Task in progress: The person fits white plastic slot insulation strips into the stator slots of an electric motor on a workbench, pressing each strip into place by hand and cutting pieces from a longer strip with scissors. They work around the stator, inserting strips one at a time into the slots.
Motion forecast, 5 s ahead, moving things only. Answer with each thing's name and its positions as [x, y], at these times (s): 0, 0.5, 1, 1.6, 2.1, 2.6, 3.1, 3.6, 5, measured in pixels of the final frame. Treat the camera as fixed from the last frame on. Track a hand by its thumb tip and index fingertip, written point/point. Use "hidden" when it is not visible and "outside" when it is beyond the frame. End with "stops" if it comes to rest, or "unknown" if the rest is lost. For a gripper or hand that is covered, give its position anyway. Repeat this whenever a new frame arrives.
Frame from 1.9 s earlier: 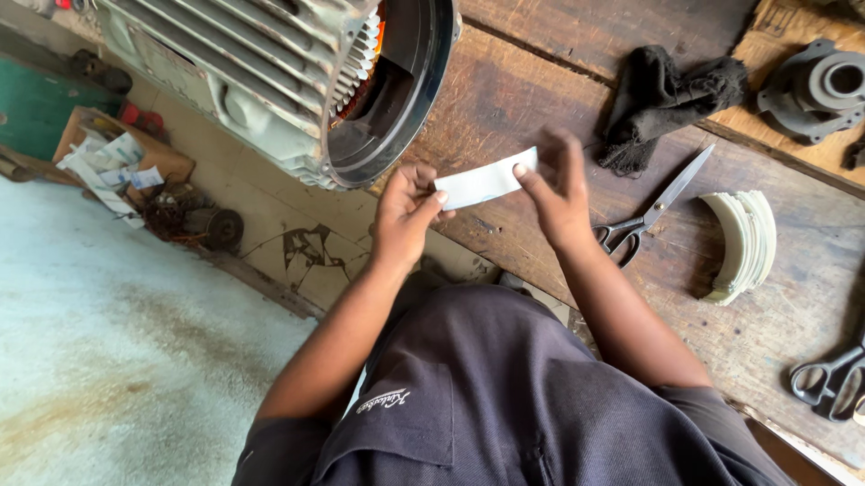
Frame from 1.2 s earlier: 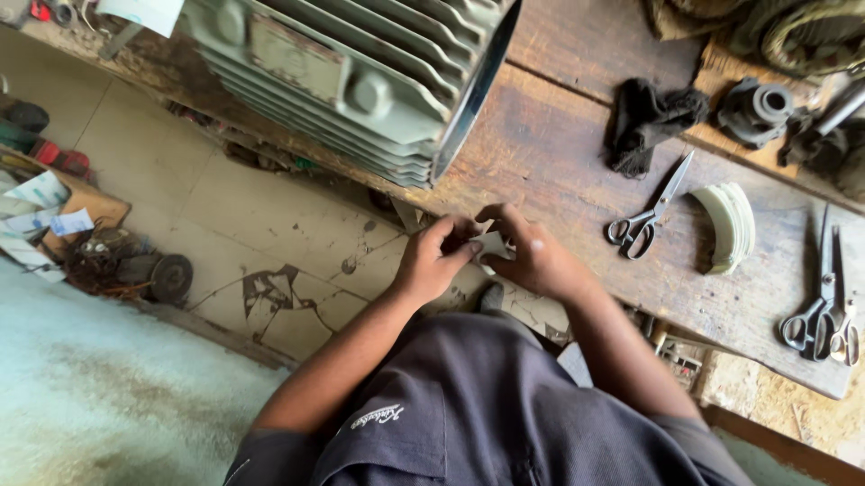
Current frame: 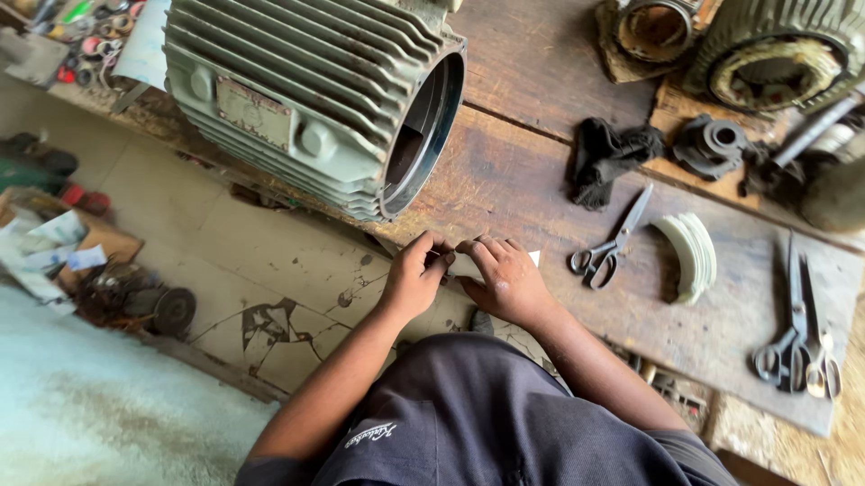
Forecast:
white plastic insulation strip: [487, 265] [487, 242] [492, 229] [491, 220] [473, 232] [463, 241] [457, 275] [481, 290] [431, 184]
left hand: [451, 257]/[447, 252] [442, 250]/[440, 244] [443, 246]/[440, 240] [449, 234]/[443, 229] [450, 236]/[446, 229] [437, 243]/[436, 239] [434, 284]/[438, 264] [461, 288]/[461, 271] [434, 255]/[421, 229]
right hand: [464, 284]/[461, 248] [458, 267]/[459, 239] [472, 253]/[460, 228] [472, 243]/[463, 216] [466, 251]/[461, 219] [446, 260]/[446, 226] [441, 285]/[450, 259] [461, 290]/[469, 269] [363, 176]/[369, 159]

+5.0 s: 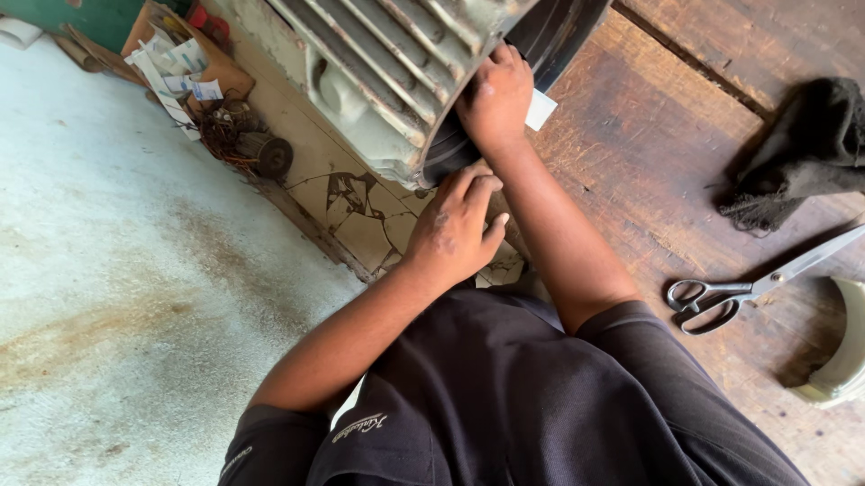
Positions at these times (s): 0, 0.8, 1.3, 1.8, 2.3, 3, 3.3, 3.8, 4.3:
white plastic insulation strip: [538, 109] [536, 127] [545, 122] [547, 124] [552, 120] hidden hidden hidden hidden
left hand: [502, 219]/[495, 183] [496, 218]/[489, 195] [493, 217]/[486, 194] [493, 222]/[486, 199] [495, 222]/[486, 198] [498, 221]/[488, 197] [499, 219]/[490, 197] [502, 213]/[490, 187] [501, 207]/[489, 185]
right hand: [452, 80]/[466, 58] [464, 94]/[472, 69] [471, 100]/[472, 73] [485, 108]/[485, 90] [484, 99]/[487, 80] [490, 97]/[485, 78] [473, 90]/[470, 80] [500, 102]/[500, 85] [471, 95]/[479, 72]

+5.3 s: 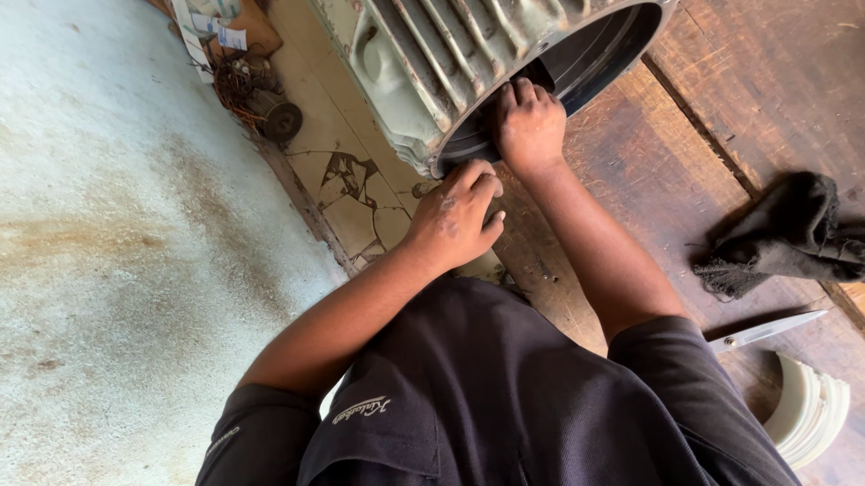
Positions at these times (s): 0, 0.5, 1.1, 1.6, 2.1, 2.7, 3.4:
right hand: [496, 101]/[503, 78] [518, 91]/[531, 80] [515, 87]/[527, 77] [506, 72]/[516, 39] [506, 72]/[512, 58] [500, 83]/[507, 52] [503, 98]/[501, 82]

